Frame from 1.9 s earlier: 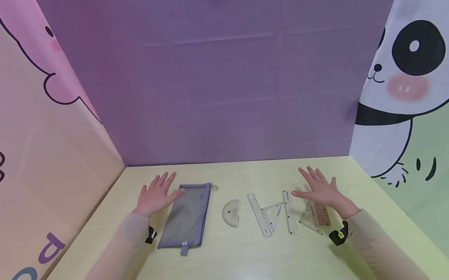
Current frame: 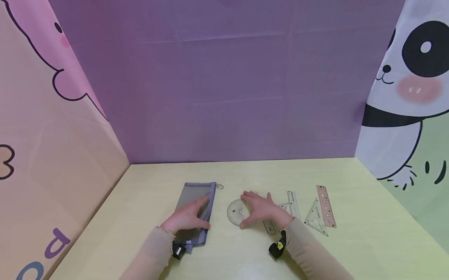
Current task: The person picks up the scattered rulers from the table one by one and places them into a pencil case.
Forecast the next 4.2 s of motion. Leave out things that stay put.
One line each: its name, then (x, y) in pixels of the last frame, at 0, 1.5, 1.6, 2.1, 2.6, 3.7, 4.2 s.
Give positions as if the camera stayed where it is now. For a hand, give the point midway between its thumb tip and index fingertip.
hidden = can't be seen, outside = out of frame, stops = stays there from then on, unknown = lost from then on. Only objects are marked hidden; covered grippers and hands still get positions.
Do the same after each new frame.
right hand: (234, 208) (233, 205) (233, 204) (232, 201) (233, 197) (233, 197) (231, 195)

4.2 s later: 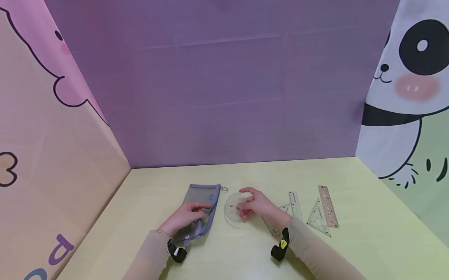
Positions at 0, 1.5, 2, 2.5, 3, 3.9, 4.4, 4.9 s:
clear semicircular protractor: (235, 208) (218, 205) (212, 206) (208, 208) hidden hidden hidden hidden
right hand: (233, 197) (214, 196) (212, 197) (210, 198) (210, 198) (245, 187) (252, 196) (252, 203)

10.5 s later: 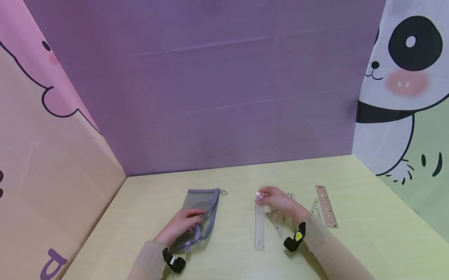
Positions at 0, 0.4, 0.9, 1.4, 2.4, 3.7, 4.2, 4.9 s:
clear straight ruler: (260, 221) (257, 219) (256, 218) (258, 215) (258, 209) (263, 202) stops
right hand: (250, 197) (250, 193) (252, 192) (253, 190) stops

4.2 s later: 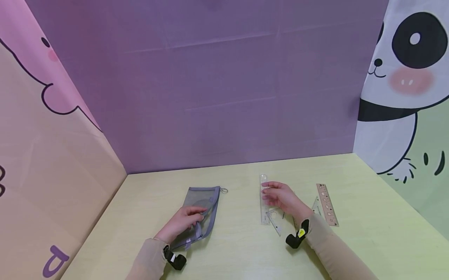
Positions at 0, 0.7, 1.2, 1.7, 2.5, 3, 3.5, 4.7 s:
clear straight ruler: (265, 200) (265, 200) (263, 201) (263, 201) (263, 202) (263, 202) (263, 203) (258, 208)

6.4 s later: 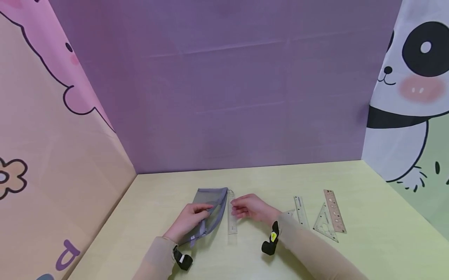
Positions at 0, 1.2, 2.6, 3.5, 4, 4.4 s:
clear straight ruler: (232, 219) (218, 217) hidden hidden hidden hidden
right hand: (224, 203) (214, 201) (210, 205) (230, 200) (259, 199) (275, 211)

